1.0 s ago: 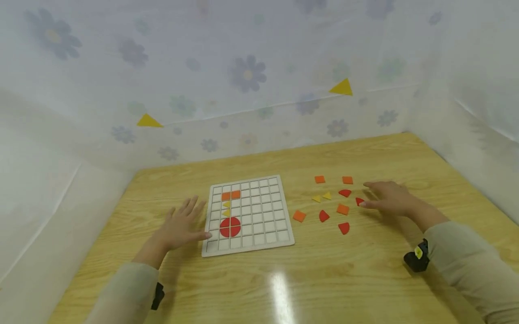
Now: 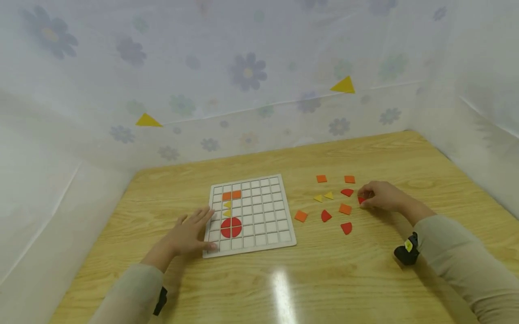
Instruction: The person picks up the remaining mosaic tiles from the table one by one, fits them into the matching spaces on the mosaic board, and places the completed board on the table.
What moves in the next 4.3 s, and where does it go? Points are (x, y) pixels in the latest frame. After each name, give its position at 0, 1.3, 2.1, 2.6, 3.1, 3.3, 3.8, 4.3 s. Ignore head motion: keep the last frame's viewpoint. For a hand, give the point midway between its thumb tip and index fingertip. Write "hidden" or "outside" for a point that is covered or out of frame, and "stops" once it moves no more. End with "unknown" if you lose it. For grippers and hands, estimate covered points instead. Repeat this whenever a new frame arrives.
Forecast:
red quarter-circle tile: (362, 200) (362, 198) (363, 195) (353, 193) (336, 194) (330, 196) (315, 201) (300, 204)
right hand: (361, 200) (362, 200) (363, 198) (353, 194) (337, 192) (332, 193) (318, 198) (302, 202)

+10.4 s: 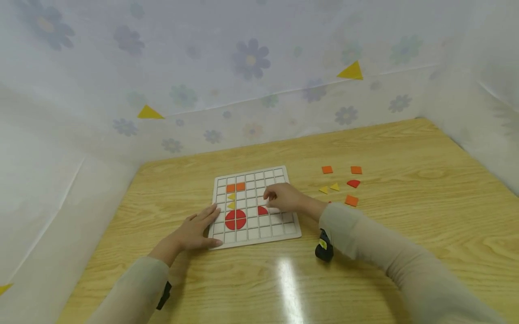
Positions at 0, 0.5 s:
right hand: (268, 202) (284, 193)

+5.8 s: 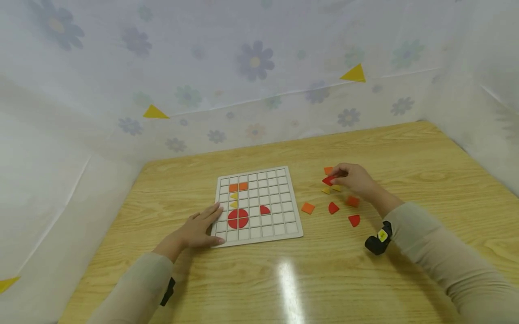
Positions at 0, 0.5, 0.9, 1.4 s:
red quarter-circle tile: (328, 181) (313, 184) (296, 189) (282, 191)
right hand: (332, 179) (317, 182) (301, 187) (287, 189)

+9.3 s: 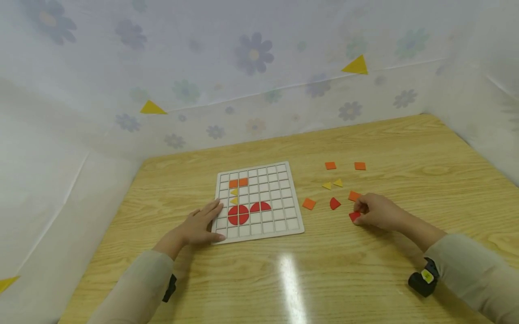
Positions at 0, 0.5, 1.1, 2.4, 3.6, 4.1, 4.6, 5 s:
red quarter-circle tile: (355, 216) (358, 216) (358, 213) (329, 204) (286, 204) (273, 209) (267, 212) (266, 213)
right hand: (357, 218) (358, 218) (357, 213) (330, 203) (287, 203) (276, 206) (270, 209) (268, 209)

